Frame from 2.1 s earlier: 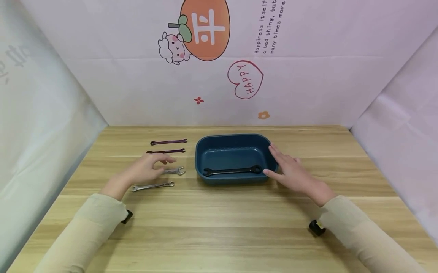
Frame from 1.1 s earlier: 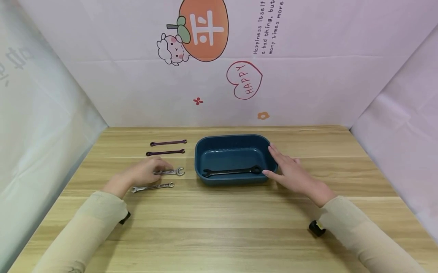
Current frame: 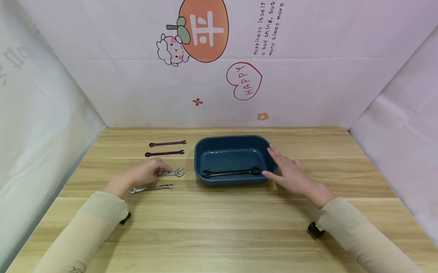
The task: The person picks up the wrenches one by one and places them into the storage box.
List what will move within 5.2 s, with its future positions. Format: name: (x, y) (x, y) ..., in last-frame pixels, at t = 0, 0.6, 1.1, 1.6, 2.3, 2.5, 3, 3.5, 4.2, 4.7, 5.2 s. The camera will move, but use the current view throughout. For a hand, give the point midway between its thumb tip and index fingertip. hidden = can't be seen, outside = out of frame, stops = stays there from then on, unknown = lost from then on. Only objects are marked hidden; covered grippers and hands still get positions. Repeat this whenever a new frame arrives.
silver double open-end wrench: (163, 174) (163, 174) (164, 172) (164, 172) (162, 167) (161, 164) (162, 158) (165, 155) (172, 151) (185, 149) (194, 152)
left hand: (168, 173) (168, 174) (169, 173) (169, 172) (166, 169) (163, 166) (165, 160) (169, 157) (177, 151) (190, 151) (198, 153)

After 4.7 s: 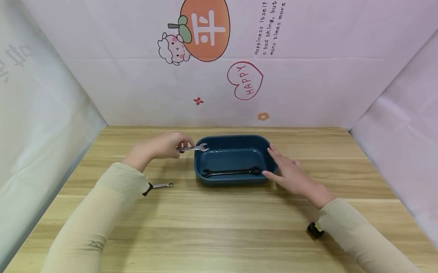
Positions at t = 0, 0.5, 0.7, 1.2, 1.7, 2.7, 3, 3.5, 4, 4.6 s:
silver double open-end wrench: (185, 149) (194, 151) (197, 151) (207, 148) (215, 150) (232, 152) (234, 152) (234, 156) (233, 160) (231, 163)
left hand: (190, 151) (199, 152) (202, 151) (211, 150) (220, 151) (236, 153) (239, 154) (238, 158) (239, 161) (238, 164)

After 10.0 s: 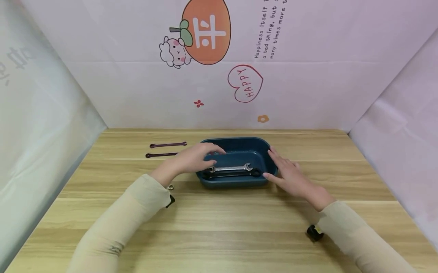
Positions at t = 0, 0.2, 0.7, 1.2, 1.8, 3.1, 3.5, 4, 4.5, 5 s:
left hand: (225, 159) (222, 158) (206, 159) (192, 166) (180, 177) (167, 189) (162, 188) stops

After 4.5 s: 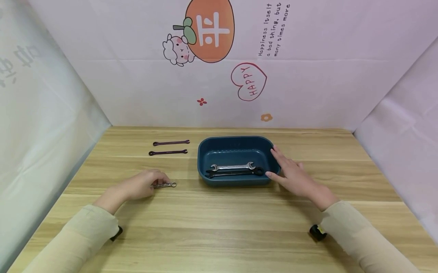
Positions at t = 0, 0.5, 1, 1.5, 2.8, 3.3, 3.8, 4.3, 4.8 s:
silver combination wrench with ring end: (156, 187) (157, 187) (158, 186) (158, 186) (161, 172) (161, 163) (167, 157) (174, 152) (184, 151)
left hand: (165, 187) (165, 187) (166, 187) (166, 186) (170, 174) (169, 164) (176, 158) (183, 153) (193, 152)

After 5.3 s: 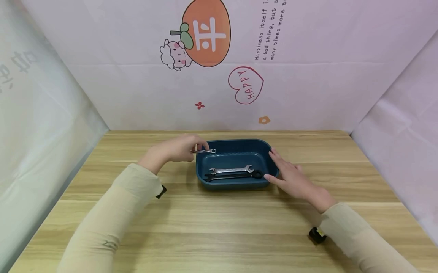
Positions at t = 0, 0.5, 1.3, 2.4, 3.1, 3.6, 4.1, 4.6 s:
silver combination wrench with ring end: (194, 152) (202, 149) (216, 149) (229, 152) (232, 156) (231, 158) (228, 161) (227, 163)
left hand: (204, 153) (211, 150) (225, 151) (239, 154) (242, 157) (241, 159) (239, 161) (240, 165)

